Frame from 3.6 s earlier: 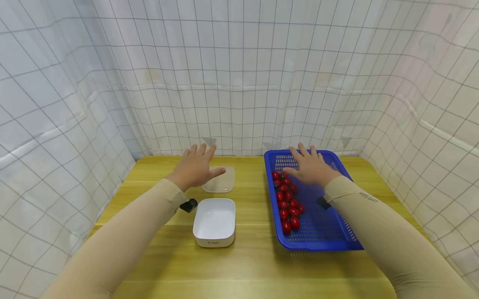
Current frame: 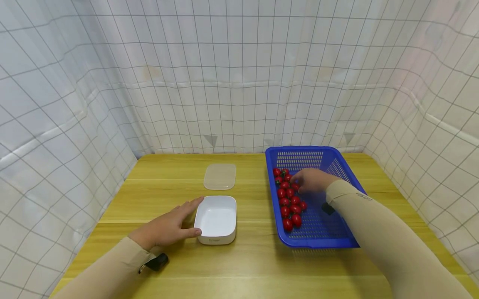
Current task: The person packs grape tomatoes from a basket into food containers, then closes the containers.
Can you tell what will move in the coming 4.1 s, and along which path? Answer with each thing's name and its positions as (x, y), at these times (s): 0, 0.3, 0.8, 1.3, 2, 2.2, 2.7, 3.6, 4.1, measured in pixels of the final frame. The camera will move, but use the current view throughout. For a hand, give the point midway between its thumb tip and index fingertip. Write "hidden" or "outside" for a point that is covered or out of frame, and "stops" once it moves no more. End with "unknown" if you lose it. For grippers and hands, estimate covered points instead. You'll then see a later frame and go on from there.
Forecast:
red grape tomato: (295, 187) (295, 187) (296, 182) (294, 173) (274, 168) (266, 170) (247, 176) (225, 191) (221, 196)
right hand: (287, 188) (287, 188) (288, 184) (286, 175) (265, 172) (258, 173) (239, 179) (217, 195) (213, 199)

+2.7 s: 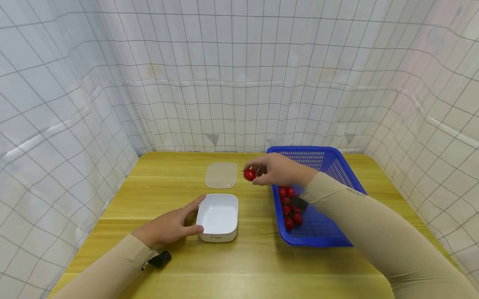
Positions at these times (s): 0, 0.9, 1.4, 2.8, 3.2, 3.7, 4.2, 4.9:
red grape tomato: (249, 174) (227, 189) (223, 193) (231, 220) stops
right hand: (241, 178) (219, 193) (215, 197) (253, 163) (272, 163) (285, 181) (292, 192) (285, 177)

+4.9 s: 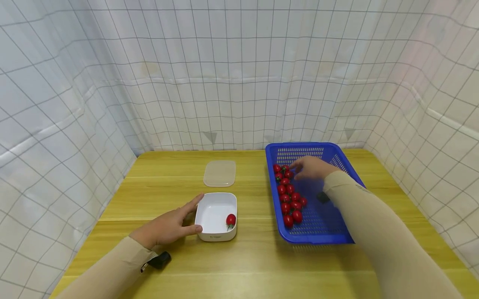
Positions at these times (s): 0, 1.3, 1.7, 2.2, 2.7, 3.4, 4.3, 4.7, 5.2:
red grape tomato: (289, 174) (289, 176) (289, 175) (287, 162) (266, 160) (230, 180) (222, 189) (222, 203) (214, 206)
right hand: (284, 174) (282, 178) (282, 177) (280, 164) (259, 163) (225, 184) (218, 191) (216, 192) (241, 163)

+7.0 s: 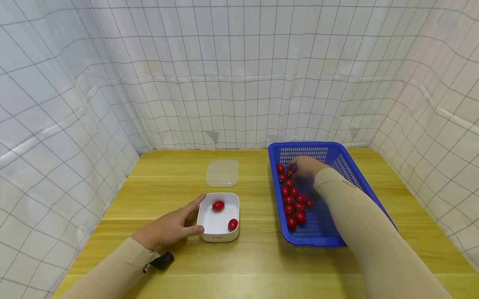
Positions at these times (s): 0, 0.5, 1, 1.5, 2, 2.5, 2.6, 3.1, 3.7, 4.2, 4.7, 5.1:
red grape tomato: (290, 174) (290, 174) (291, 169) (287, 151) (241, 172) (228, 186) (227, 187) (224, 194) (208, 219) stops
right hand: (282, 174) (283, 175) (283, 172) (276, 155) (234, 177) (221, 191) (220, 192) (216, 192) (260, 156) (274, 164) (275, 170) (274, 172)

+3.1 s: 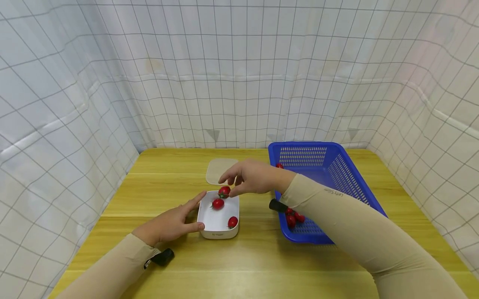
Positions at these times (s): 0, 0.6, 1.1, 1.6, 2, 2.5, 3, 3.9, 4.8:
red grape tomato: (225, 192) (208, 217) stops
red grape tomato: (279, 165) (279, 165) (279, 165) (279, 165) (279, 165) (279, 170) (280, 169) (280, 157) (238, 174)
right hand: (217, 190) (260, 155) (273, 163) (274, 169) (273, 171) (272, 172) (272, 172) (272, 160) (230, 178)

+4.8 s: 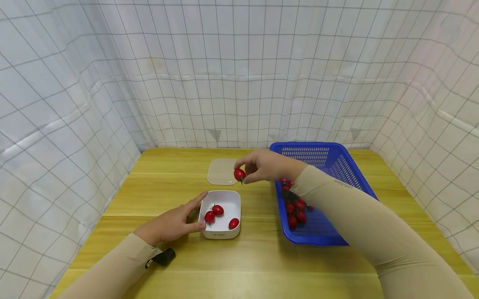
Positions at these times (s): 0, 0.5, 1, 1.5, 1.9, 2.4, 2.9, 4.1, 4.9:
red grape tomato: (239, 174) (229, 188) (227, 190) (225, 220) stops
right hand: (232, 178) (222, 191) (220, 192) (226, 180) (264, 161) (282, 173) (282, 179) (284, 184) (284, 183)

